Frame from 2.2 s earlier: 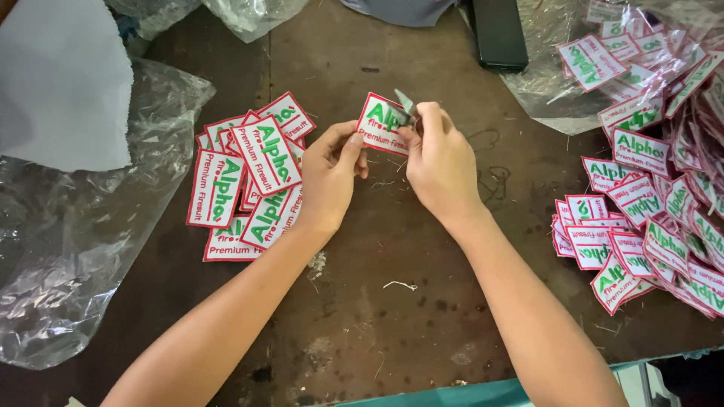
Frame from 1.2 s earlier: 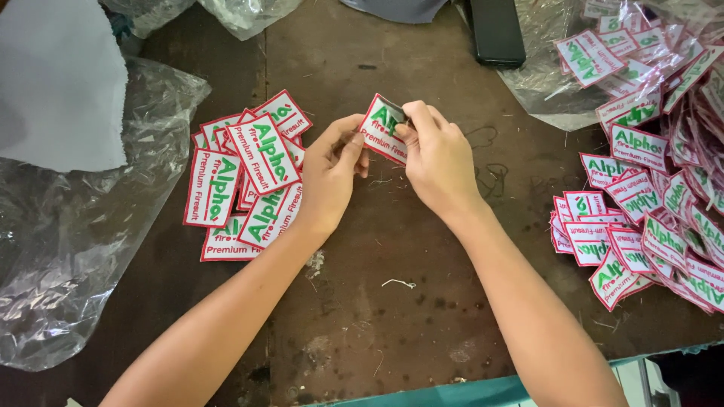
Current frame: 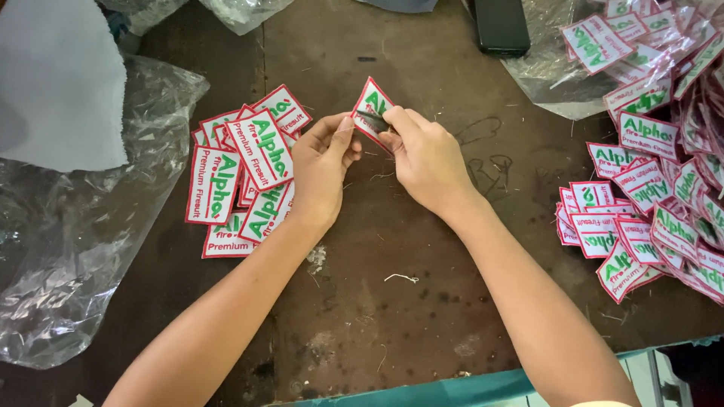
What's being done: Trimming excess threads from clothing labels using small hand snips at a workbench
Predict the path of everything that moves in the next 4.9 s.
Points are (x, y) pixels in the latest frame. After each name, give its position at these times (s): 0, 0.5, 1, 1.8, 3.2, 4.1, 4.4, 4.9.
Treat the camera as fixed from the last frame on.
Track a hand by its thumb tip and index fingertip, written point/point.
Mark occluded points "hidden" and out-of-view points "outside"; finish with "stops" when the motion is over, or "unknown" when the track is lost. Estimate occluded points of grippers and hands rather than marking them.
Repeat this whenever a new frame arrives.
red-bordered Alpha clothing label: (382, 118) (383, 113) (385, 113) (383, 107) (385, 105) (391, 108) (373, 113) (362, 104)
small metal thread snips: (385, 123) (390, 121) (390, 121) (395, 112) (387, 122) (454, 95) (427, 103) (400, 113)
left hand: (347, 122)/(357, 114) (340, 118)/(350, 113) (344, 117)/(353, 114) (348, 120)/(353, 121) (350, 119)/(357, 114) (347, 117)/(357, 109) (351, 121)/(355, 116) (341, 117)/(340, 110)
right hand: (381, 134)/(388, 128) (382, 133)/(392, 120) (386, 132)/(392, 113) (382, 121)/(394, 104) (379, 139)/(387, 126) (413, 102)/(418, 95) (395, 107)/(426, 84) (385, 125)/(409, 108)

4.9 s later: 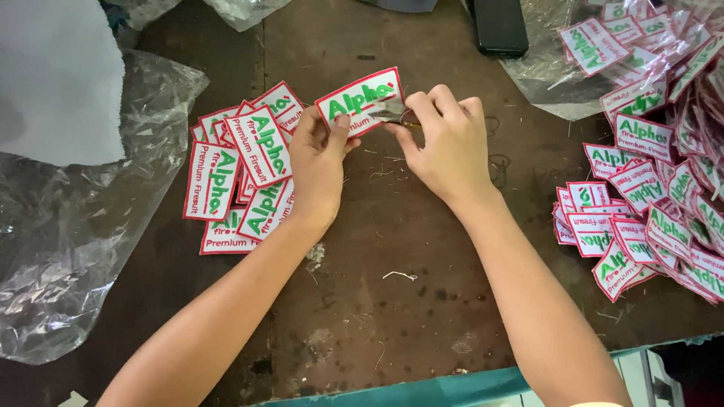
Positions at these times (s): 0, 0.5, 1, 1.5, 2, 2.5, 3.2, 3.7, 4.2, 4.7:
small metal thread snips: (400, 113) (399, 118) (387, 126) (393, 122) (405, 105) (399, 120) (387, 131) (390, 129) (402, 111) (390, 125)
right hand: (386, 125)/(410, 109) (386, 127)/(415, 120) (377, 136)/(404, 131) (381, 137)/(407, 124) (393, 115)/(411, 114) (387, 135)/(416, 125) (373, 144)/(407, 135) (377, 137)/(402, 139) (387, 120)/(410, 118) (377, 137)/(402, 132)

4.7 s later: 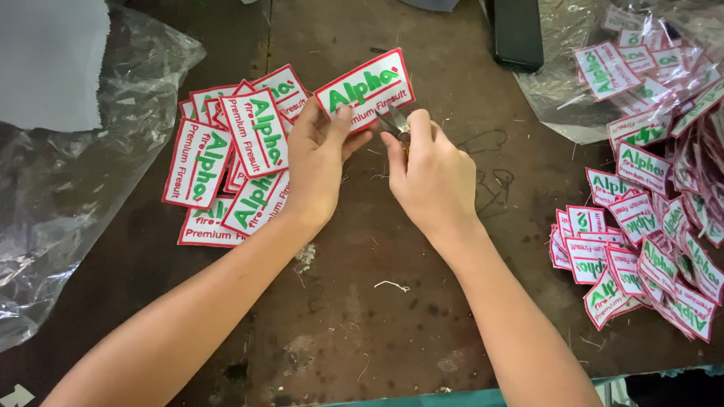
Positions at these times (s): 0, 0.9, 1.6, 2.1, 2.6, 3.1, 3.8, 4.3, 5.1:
red-bordered Alpha clothing label: (365, 90) (367, 91) (385, 105) (391, 107) (390, 102) (384, 90) stops
small metal thread snips: (399, 125) (387, 124) (404, 135) (420, 131) (450, 124) (395, 119) (391, 125) stops
left hand: (342, 106)/(347, 96) (365, 116)/(353, 101) (361, 114)/(372, 105) (370, 122)/(376, 121) (369, 119)/(375, 114) (361, 109)/(373, 98) (365, 116)/(372, 100) (371, 119)/(377, 106) (373, 117)/(378, 102)
right hand: (384, 137)/(411, 134) (378, 133)/(398, 135) (370, 134)/(383, 115) (380, 123)/(385, 117) (434, 102)/(429, 122) (383, 129)/(397, 120) (377, 141)/(395, 122) (380, 136)/(393, 124) (380, 136)/(386, 126)

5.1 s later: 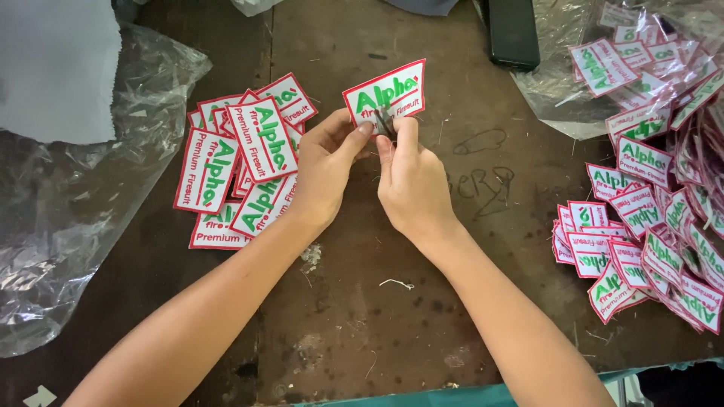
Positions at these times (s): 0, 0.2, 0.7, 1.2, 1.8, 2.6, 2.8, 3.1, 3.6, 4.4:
red-bordered Alpha clothing label: (386, 95) (385, 96) (384, 114) (370, 102) (342, 103) (346, 101) stops
small metal thread snips: (388, 128) (389, 124) (434, 123) (427, 126) (401, 123) (398, 120) (401, 122) (403, 123) (403, 132) (412, 117)
left hand: (374, 123)/(378, 107) (373, 123)/(377, 112) (356, 125)/(364, 120) (388, 129)/(380, 122) (358, 122)/(350, 109) (360, 122)/(352, 109) (360, 123)/(352, 112) (352, 114)/(348, 111) (353, 116)/(353, 125) (356, 118)/(358, 121)
right hand: (381, 140)/(387, 131) (388, 136)/(391, 131) (404, 116)/(416, 132) (396, 113)/(392, 134) (390, 135)/(408, 118) (391, 134)/(406, 118) (393, 131)/(406, 125) (396, 137)/(410, 127) (396, 147)/(407, 130) (399, 129)/(408, 118)

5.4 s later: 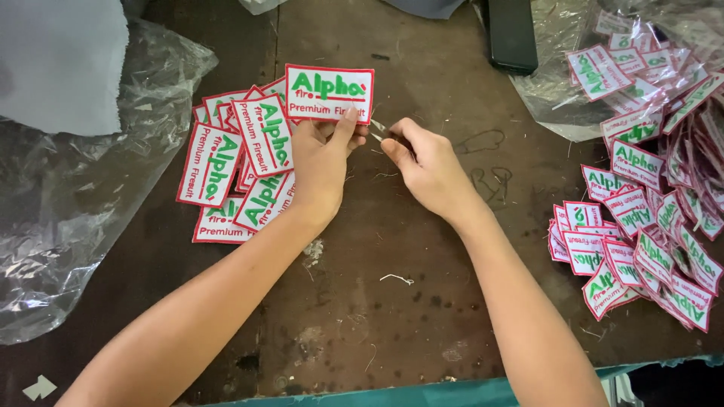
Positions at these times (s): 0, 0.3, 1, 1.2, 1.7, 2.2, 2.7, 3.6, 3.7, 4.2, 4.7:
red-bordered Alpha clothing label: (329, 95) (331, 96) (330, 96) (332, 95) (334, 95) (344, 99) (344, 96) (348, 97) stops
small metal thread snips: (389, 135) (388, 131) (390, 128) (389, 129) (389, 129) (416, 117) (404, 121) (398, 126) (399, 125) (410, 118) (408, 130)
left hand: (353, 108)/(347, 111) (355, 110)/(347, 111) (349, 108)/(347, 113) (352, 109)/(350, 114) (353, 110)/(351, 116) (359, 116)/(352, 114) (360, 120)/(351, 108) (366, 124)/(355, 112) (365, 124)/(356, 112) (363, 120)/(354, 111) (371, 123)/(360, 108)
right hand: (385, 140)/(390, 146) (383, 135)/(391, 140) (384, 135)/(393, 143) (384, 134)/(393, 143) (384, 133)/(395, 145) (398, 122)/(418, 126) (388, 133)/(413, 128) (383, 136)/(404, 132) (384, 136)/(407, 132) (399, 127)/(415, 132) (390, 141)/(416, 133)

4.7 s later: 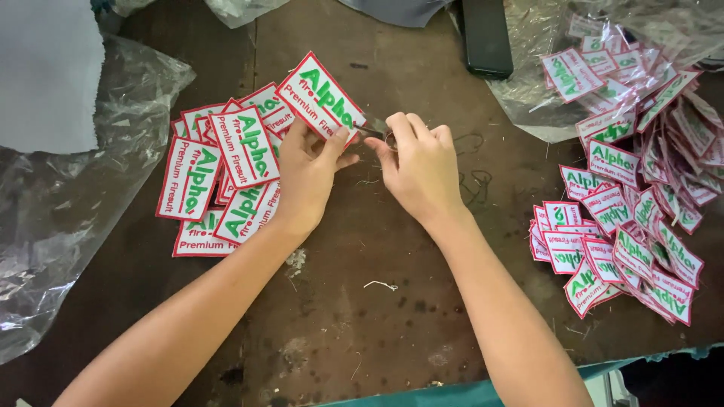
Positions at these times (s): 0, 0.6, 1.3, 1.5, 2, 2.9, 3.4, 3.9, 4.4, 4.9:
small metal thread snips: (382, 132) (374, 134) (372, 137) (372, 136) (372, 131) (375, 132) (367, 136) stops
right hand: (365, 144)/(390, 135) (364, 147)/(378, 135) (363, 147)/(377, 136) (362, 147)/(377, 134) (361, 140)/(378, 131) (362, 139)/(377, 134) (358, 146)/(373, 140) (361, 145)/(373, 143) (363, 144)/(376, 141) (363, 147)/(369, 143)

